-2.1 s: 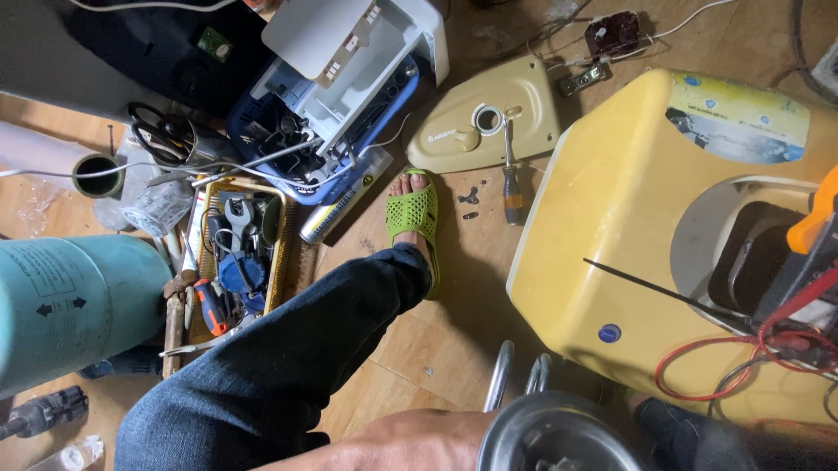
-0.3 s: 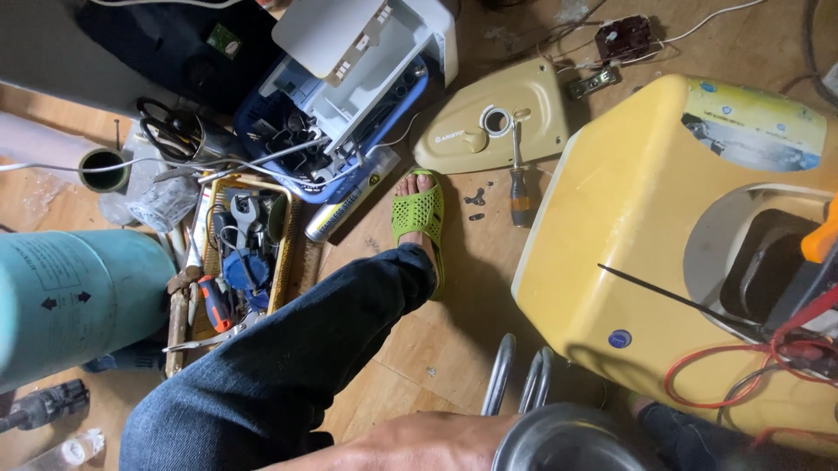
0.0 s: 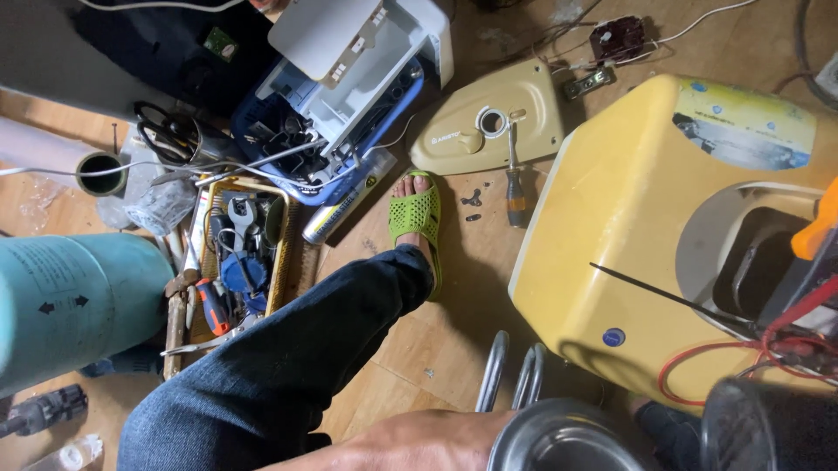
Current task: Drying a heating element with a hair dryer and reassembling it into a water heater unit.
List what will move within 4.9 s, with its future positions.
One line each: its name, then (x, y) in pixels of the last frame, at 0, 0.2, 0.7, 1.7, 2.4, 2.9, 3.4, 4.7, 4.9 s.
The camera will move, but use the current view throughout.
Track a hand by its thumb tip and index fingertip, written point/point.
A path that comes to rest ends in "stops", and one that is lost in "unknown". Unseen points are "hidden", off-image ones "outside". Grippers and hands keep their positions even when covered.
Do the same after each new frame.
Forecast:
metal heating element with oval flange: (540, 412) (550, 356) (622, 196) (667, 232) (661, 203) (705, 214) (697, 216) (687, 178) (689, 181)
left hand: (417, 203)/(412, 184) (437, 205)/(425, 176) (554, 78)/(638, 122) (701, 167)/(668, 159) (731, 208)/(705, 218) (751, 256)/(729, 217) (735, 243)/(720, 216) (709, 207)/(706, 194) (703, 194)/(714, 211)

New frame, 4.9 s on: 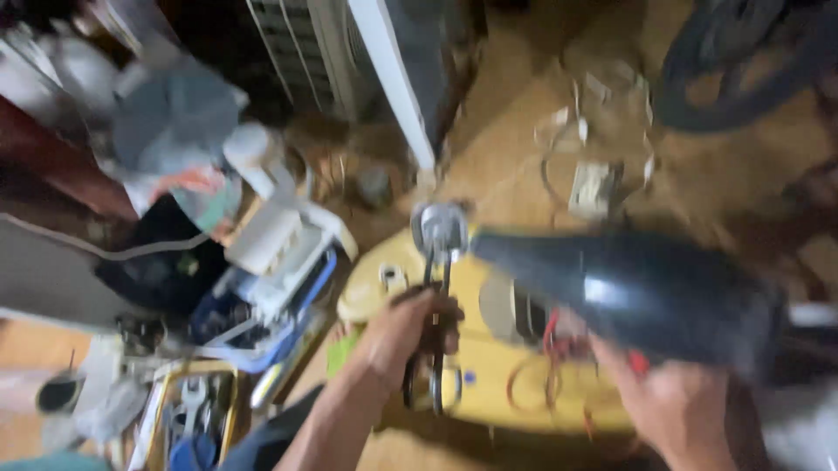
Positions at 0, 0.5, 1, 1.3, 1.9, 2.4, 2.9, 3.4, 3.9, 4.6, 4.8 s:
metal heating element with oval flange: (435, 298) (436, 307) (439, 303) (437, 303) (427, 313) (405, 282) (399, 296) (397, 294) (391, 299) (390, 301) (384, 304)
black hair dryer: (642, 298) (637, 305) (619, 297) (618, 302) (650, 301) (704, 279) (682, 277) (677, 285) (660, 287) (669, 273) (666, 279)
left hand: (443, 304)/(452, 311) (452, 303)/(452, 303) (461, 316)/(453, 304) (458, 316)/(448, 307) (445, 319)/(440, 305) (416, 312)/(396, 310) (409, 300)/(401, 300) (399, 298)/(393, 291) (391, 304)/(388, 300) (396, 313)/(390, 304) (401, 318)/(385, 308)
right hand: (598, 343)/(621, 328) (589, 338)/(614, 319) (591, 339)/(610, 326) (587, 337)/(604, 343) (615, 347)/(628, 341) (675, 349)/(684, 350) (653, 335)/(669, 304) (656, 361)/(661, 352) (639, 358)/(636, 355) (634, 353)/(633, 334) (624, 338)/(637, 356)

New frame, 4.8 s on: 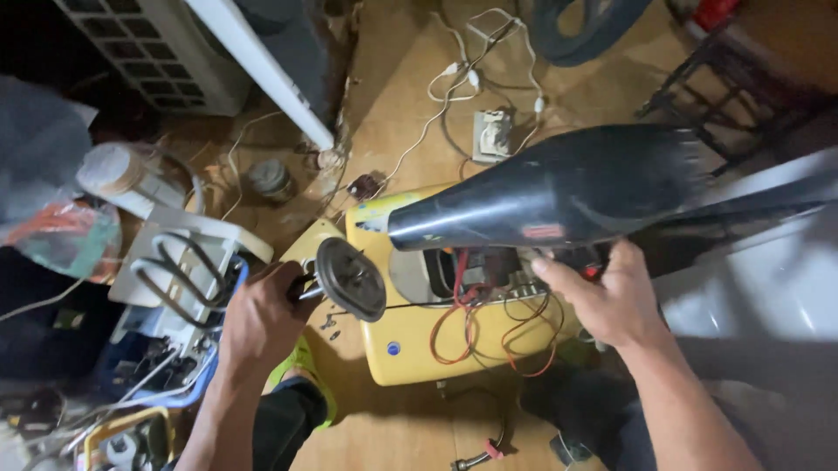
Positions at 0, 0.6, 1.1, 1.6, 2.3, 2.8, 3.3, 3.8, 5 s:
black hair dryer: (560, 194) (588, 203) (587, 180) (581, 179) (557, 182) (578, 180) (563, 178) (573, 181) (591, 217)
right hand: (531, 262)/(547, 276) (550, 272)/(549, 265) (550, 264)/(547, 241) (555, 270)/(556, 247) (541, 266)/(543, 261) (559, 271)/(563, 264) (549, 268)/(554, 251) (556, 266)/(569, 261) (558, 282)/(563, 290)

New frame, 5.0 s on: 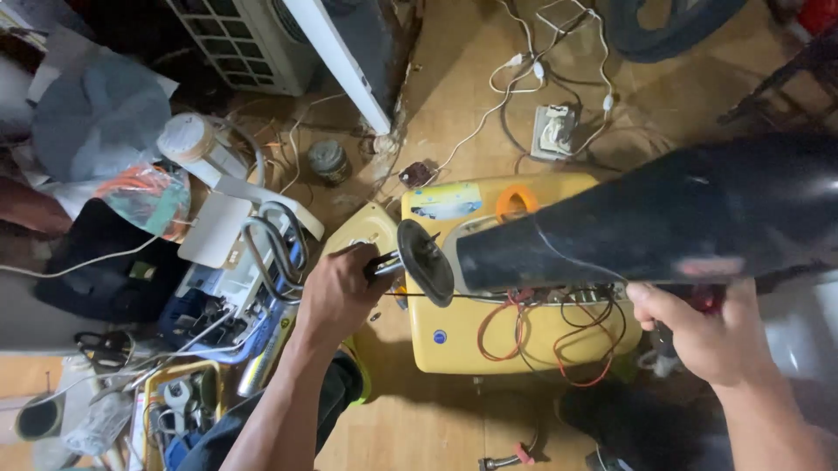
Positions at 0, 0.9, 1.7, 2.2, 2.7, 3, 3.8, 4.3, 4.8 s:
black hair dryer: (687, 220) (661, 187) (675, 177) (685, 191) (669, 197) (676, 194) (643, 167) stops
right hand: (640, 285)/(644, 293) (633, 282)/(635, 248) (637, 271)/(648, 260) (643, 269)/(645, 278) (632, 280)/(637, 284) (634, 277)/(638, 276) (620, 263)/(623, 234) (616, 272)/(617, 226) (606, 264)/(616, 269)

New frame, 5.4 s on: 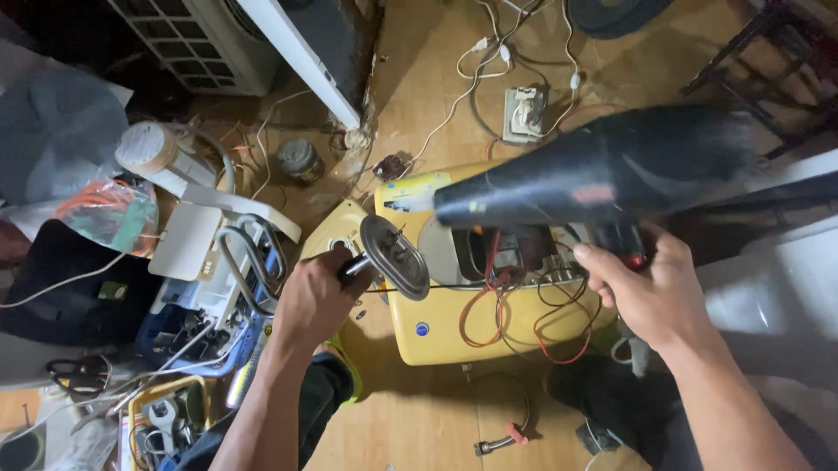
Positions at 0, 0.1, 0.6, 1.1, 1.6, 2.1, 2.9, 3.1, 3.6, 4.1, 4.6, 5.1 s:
black hair dryer: (605, 167) (623, 189) (612, 195) (622, 167) (628, 154) (640, 191) (634, 190) (632, 157) (631, 153) (625, 187) (634, 160) (630, 160)
right hand: (588, 255)/(594, 258) (589, 260)/(596, 245) (585, 272)/(588, 261) (597, 259)/(602, 246) (594, 249)/(603, 250) (604, 264)/(608, 242) (604, 264)/(607, 262) (607, 254)/(611, 247) (600, 242)/(609, 250) (596, 259)/(598, 248) (607, 252)/(613, 257) (599, 248)/(606, 251)

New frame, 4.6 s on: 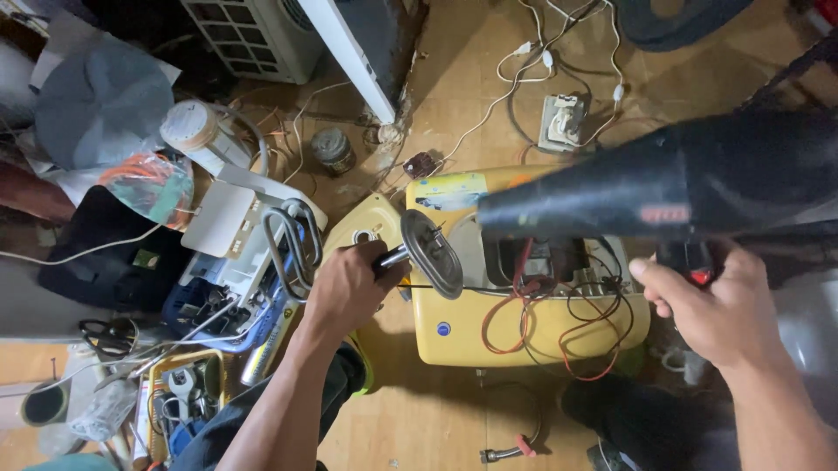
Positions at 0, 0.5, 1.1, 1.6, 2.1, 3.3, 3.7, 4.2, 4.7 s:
black hair dryer: (681, 181) (678, 181) (683, 175) (699, 192) (654, 197) (696, 206) (684, 173) (662, 211) (678, 188)
right hand: (643, 271)/(648, 277) (636, 267)/(643, 271) (638, 264)/(648, 270) (647, 268)/(649, 282) (629, 283)/(630, 271) (641, 275)/(659, 237) (643, 266)/(651, 270) (649, 279)/(650, 282) (659, 274)/(661, 276)

